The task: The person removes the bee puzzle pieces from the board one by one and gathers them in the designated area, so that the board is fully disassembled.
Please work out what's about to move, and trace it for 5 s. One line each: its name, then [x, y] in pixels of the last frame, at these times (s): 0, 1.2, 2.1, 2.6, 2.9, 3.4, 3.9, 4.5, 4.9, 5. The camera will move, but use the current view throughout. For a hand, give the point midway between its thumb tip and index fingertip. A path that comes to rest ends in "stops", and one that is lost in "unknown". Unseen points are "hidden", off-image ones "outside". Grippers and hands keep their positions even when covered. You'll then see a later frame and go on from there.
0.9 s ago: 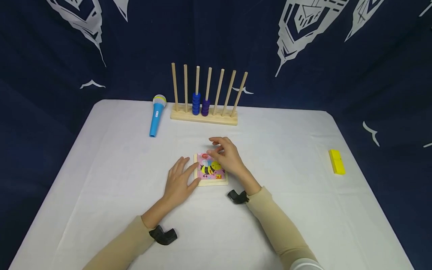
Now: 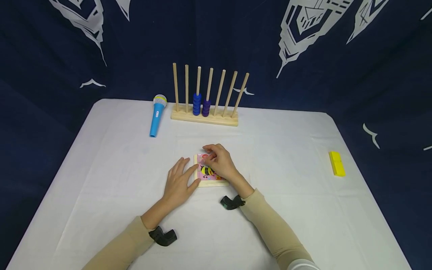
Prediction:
pink corner puzzle piece with red mark: [201, 158] [202, 158] [229, 144] [248, 147] stops
right hand: [209, 155] [207, 158] [235, 141] [255, 145] [257, 141] [241, 143] [219, 149] [214, 154] stops

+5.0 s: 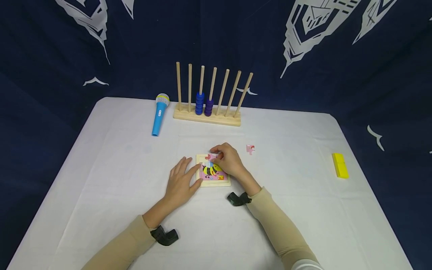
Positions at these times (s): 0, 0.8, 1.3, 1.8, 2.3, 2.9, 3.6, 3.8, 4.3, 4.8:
pink edge puzzle piece with wing tips: [212, 157] [212, 156] [212, 157] [232, 143] [263, 147] stops
right hand: [216, 156] [216, 156] [217, 155] [238, 141] [270, 145] [271, 141] [244, 144] [237, 146] [227, 151] [225, 154]

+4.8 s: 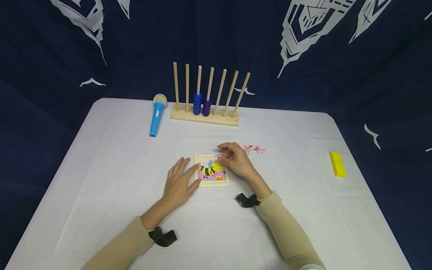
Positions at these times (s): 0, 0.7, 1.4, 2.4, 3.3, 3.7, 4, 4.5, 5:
pink corner puzzle piece with bee antennae: [219, 157] [220, 157] [223, 154] [272, 150] stops
right hand: [223, 154] [224, 157] [229, 153] [278, 148] [231, 153] [211, 159] [207, 161] [206, 164] [206, 166]

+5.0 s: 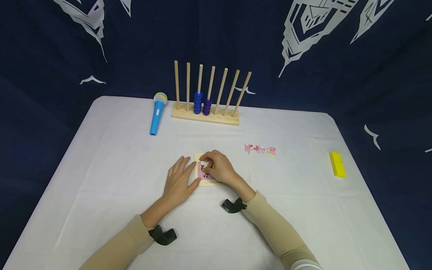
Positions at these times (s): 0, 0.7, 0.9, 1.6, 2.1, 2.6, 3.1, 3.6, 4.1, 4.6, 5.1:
puzzle piece with bee tail: [202, 166] [201, 165] [201, 165] [243, 156] [249, 158] stops
right hand: [206, 165] [206, 164] [206, 163] [247, 152] [255, 154] [257, 153] [246, 151] [220, 156] [216, 160] [215, 162] [215, 165]

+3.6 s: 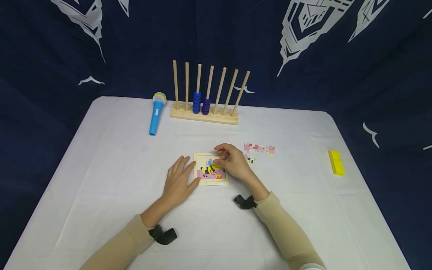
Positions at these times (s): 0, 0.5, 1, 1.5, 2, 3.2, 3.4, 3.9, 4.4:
puzzle piece with bee wings and stripes: [211, 166] [211, 166] [211, 165] [211, 165] [212, 164] [262, 157] stops
right hand: [219, 156] [215, 159] [214, 162] [214, 164] [214, 164] [269, 154] [269, 155] [268, 157] [267, 150]

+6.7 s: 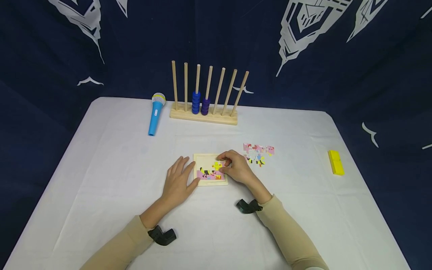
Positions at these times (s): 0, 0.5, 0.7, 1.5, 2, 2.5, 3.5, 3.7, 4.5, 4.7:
puzzle piece with yellow bee face: [218, 165] [218, 165] [218, 165] [218, 165] [242, 154] [273, 159] [269, 160] stops
right hand: [223, 164] [222, 164] [222, 164] [223, 162] [248, 151] [279, 156] [267, 149] [250, 151] [208, 166] [207, 167]

